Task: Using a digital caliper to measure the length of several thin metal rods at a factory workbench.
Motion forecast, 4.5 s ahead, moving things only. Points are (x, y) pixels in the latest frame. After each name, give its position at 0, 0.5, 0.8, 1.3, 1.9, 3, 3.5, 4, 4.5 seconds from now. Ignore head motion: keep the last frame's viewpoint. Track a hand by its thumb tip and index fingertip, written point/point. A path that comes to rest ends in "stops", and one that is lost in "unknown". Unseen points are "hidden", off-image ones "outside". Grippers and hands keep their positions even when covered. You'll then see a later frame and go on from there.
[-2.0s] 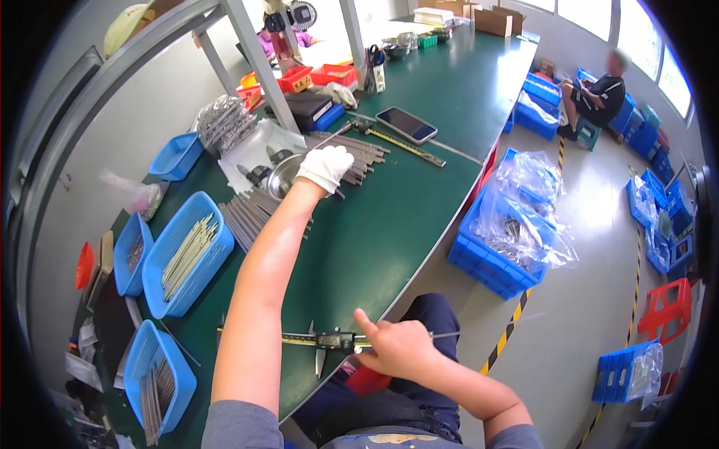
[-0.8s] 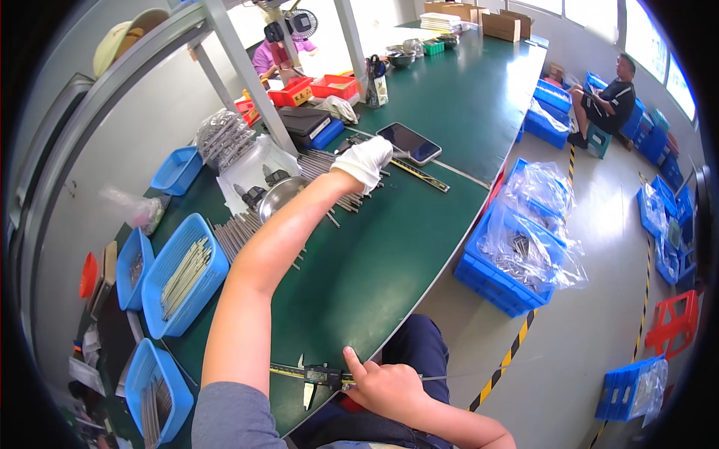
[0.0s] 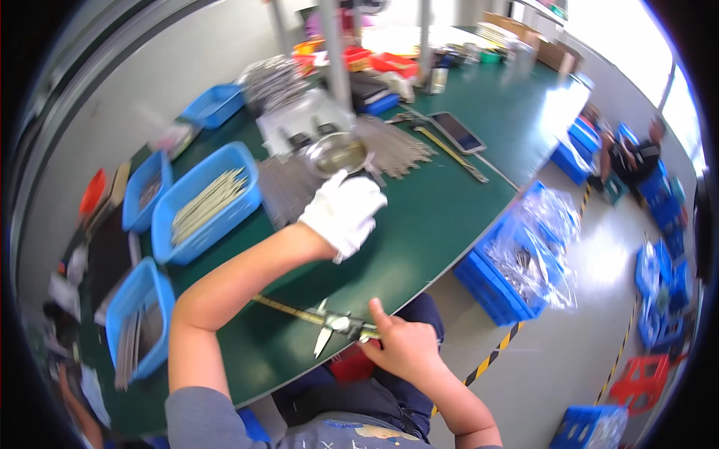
digital caliper with yellow scale: (312, 318) (339, 285) (344, 284) (353, 304) (354, 306) (354, 311) (344, 319) (342, 319) (334, 325)
thin metal rod: hidden hidden hidden (282, 345) (294, 337) (293, 337) (285, 339) (283, 342) (280, 342)
left hand: (366, 226)/(379, 202) (153, 316)/(149, 317) (152, 316)/(151, 313) (283, 355)/(292, 346) (298, 349)/(301, 345) (293, 347)/(300, 344) (277, 344)/(290, 340) (276, 349)/(287, 343) (287, 356)/(291, 345)
right hand: (362, 344)/(376, 300) (402, 320)/(409, 276) (404, 325)/(415, 281) (417, 356)/(429, 336) (419, 363)/(431, 344) (417, 370)/(426, 350) (413, 375)/(416, 357) (407, 375)/(421, 360) (394, 379)/(410, 362)

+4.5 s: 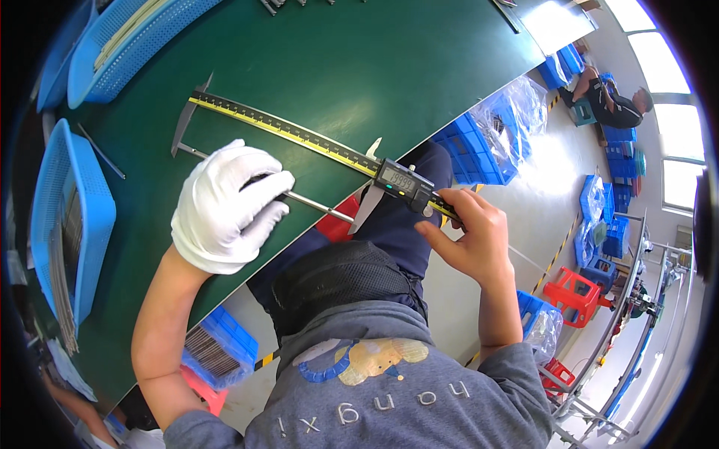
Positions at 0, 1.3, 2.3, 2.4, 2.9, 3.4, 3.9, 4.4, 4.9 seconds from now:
digital caliper with yellow scale: (331, 150) (344, 124) (343, 134) (343, 135) (342, 134) (336, 147) (324, 156) (320, 164) (335, 156)
thin metal rod: hidden hidden (280, 170) (279, 168) (274, 169) (264, 180) (259, 189) (255, 193) (266, 191)
left hand: (274, 205)/(285, 184) (143, 30)/(142, 35) (316, 204)/(321, 191) (313, 202)/(318, 189) (312, 204)/(317, 193) (284, 210)/(303, 186) (268, 217)/(293, 191) (294, 240)/(310, 204) (340, 238)/(343, 224)
right hand: (420, 222)/(438, 199) (432, 193)/(445, 177) (432, 202)/(445, 185) (432, 202)/(445, 185) (434, 208)/(445, 189) (424, 220)/(438, 198) (412, 224)/(432, 206) (402, 233)/(423, 213) (426, 232)/(438, 210)

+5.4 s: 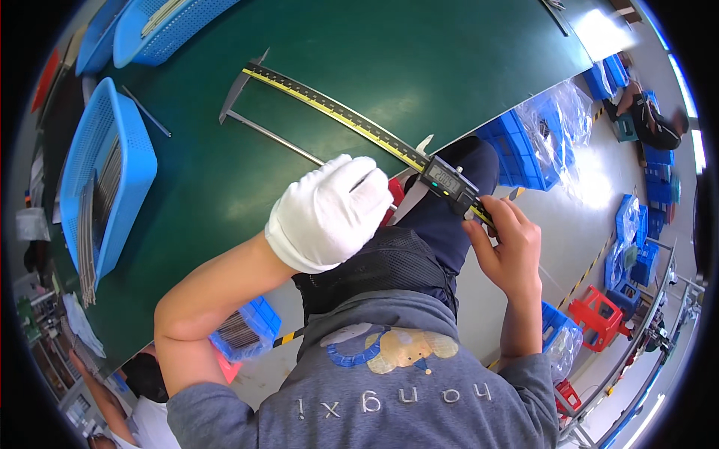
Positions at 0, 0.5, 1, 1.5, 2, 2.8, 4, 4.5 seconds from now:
digital caliper with yellow scale: (379, 137) (372, 144) (367, 143) (365, 147) (368, 141) (364, 77) (355, 83) (354, 87)
thin metal rod: (311, 158) (305, 163) (303, 161) (303, 167) (300, 160) outside hidden hidden
left hand: (367, 208)/(383, 190) (355, 205)/(381, 179) (347, 202)/(378, 176) (346, 204)/(375, 182) (346, 208)/(367, 189) outside outside outside
right hand: (465, 222)/(478, 204) (451, 226)/(471, 204) (449, 231)/(467, 200) (446, 234)/(465, 205) (447, 222)/(468, 201) (443, 114)/(454, 79) (439, 119)/(457, 87) (439, 122)/(459, 89)

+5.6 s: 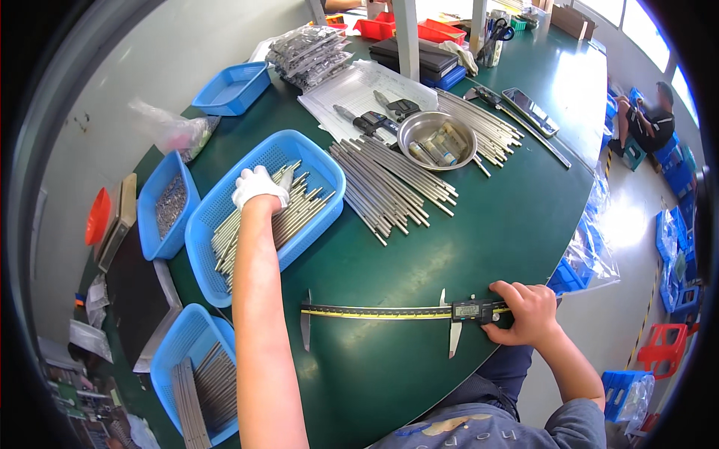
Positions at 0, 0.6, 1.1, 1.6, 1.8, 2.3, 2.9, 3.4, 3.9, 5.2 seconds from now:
digital caliper with yellow scale: (416, 313) (412, 323) (413, 327) (416, 326) (408, 318) (409, 303) (419, 277) (432, 311) (445, 319) (441, 332)
thin metal rod: hidden hidden hidden hidden hidden hidden hidden (164, 360) (411, 371) (395, 373)
left hand: (289, 175)/(257, 174) (286, 179)/(259, 188) (287, 179)/(260, 189) (287, 177)/(262, 187) (282, 174)/(256, 184) (257, 201)/(252, 200) (197, 376)/(189, 373) (165, 364)/(159, 358) (403, 382)/(417, 371) (379, 380)/(395, 372)
right hand: (485, 322)/(495, 289) (484, 330)/(494, 297) (486, 334)/(497, 299) (486, 332)/(498, 299) (474, 327)/(488, 294) (460, 313)/(475, 282) (492, 296)/(495, 264) (502, 338)/(511, 305) (520, 358)/(527, 338) (515, 371)/(525, 354)

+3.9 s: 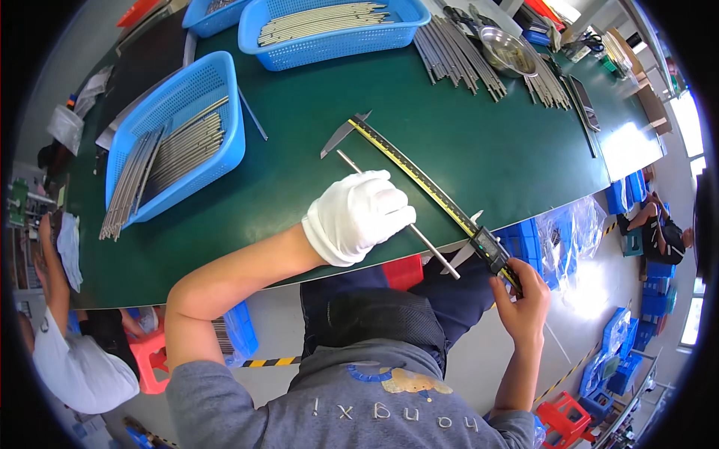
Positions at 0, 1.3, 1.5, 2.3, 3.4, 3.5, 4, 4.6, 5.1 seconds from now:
digital caliper with yellow scale: (442, 199) (434, 206) (432, 206) (420, 212) (424, 211) (422, 211) (421, 214) (425, 210) (430, 212)
thin metal rod: (399, 214) (381, 210) (377, 212) (372, 211) (374, 212) stops
left hand: (383, 226)/(407, 216) (359, 211)/(384, 205) (355, 211)/(381, 205) (389, 257)/(414, 240) (398, 260)/(420, 250) (397, 258)/(421, 247) (394, 257)/(419, 246) (402, 273)/(423, 259) (401, 269)/(422, 257)
right hand: (493, 280)/(508, 263) (485, 288)/(503, 274) (483, 289)/(502, 278) (463, 289)/(486, 282) (474, 293)/(491, 285) (471, 292)/(489, 285) (463, 296)/(484, 282) (477, 296)/(494, 285) (483, 297)/(498, 285)

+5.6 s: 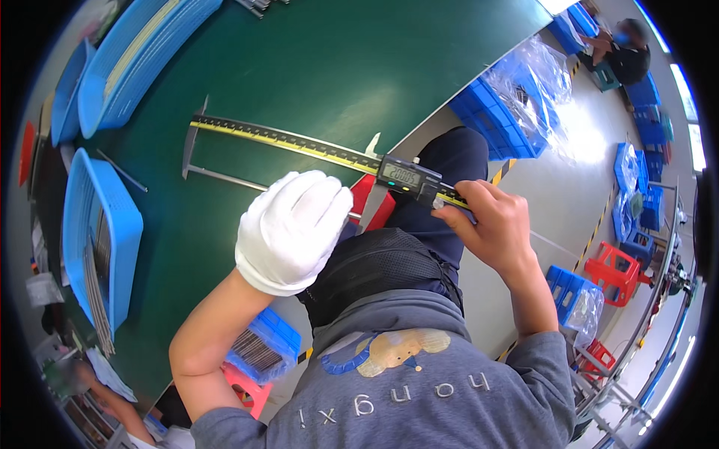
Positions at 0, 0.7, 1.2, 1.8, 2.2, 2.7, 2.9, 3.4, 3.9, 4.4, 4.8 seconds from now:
digital caliper with yellow scale: (335, 153) (325, 145) (321, 123) (323, 98) (328, 101) (348, 113) (357, 116) (356, 115) (347, 132) (336, 141) (335, 145)
thin metal rod: (273, 192) (267, 198) outside hidden hidden hidden hidden hidden hidden hidden hidden
thin metal rod: hidden hidden hidden hidden hidden (246, 185) (295, 164) (292, 165) (278, 172) (271, 181) (271, 182)
left hand: (330, 220)/(345, 196) (324, 229)/(336, 214) outside (96, 250)/(95, 252) (105, 249)/(102, 242) (250, 204)/(255, 175) (311, 195)/(316, 174) (315, 198)/(320, 179) (297, 190)/(299, 180) (287, 203)/(297, 174) (315, 231)/(321, 187)
right hand: (436, 212)/(456, 196) (423, 192)/(444, 162) (408, 162)/(415, 104) (429, 141)/(428, 88) (432, 144)/(433, 91) (449, 164)/(466, 152) (457, 174)/(473, 162) (461, 181)/(475, 165) (454, 199)/(463, 176) (439, 201)/(457, 184) (431, 210)/(451, 185)

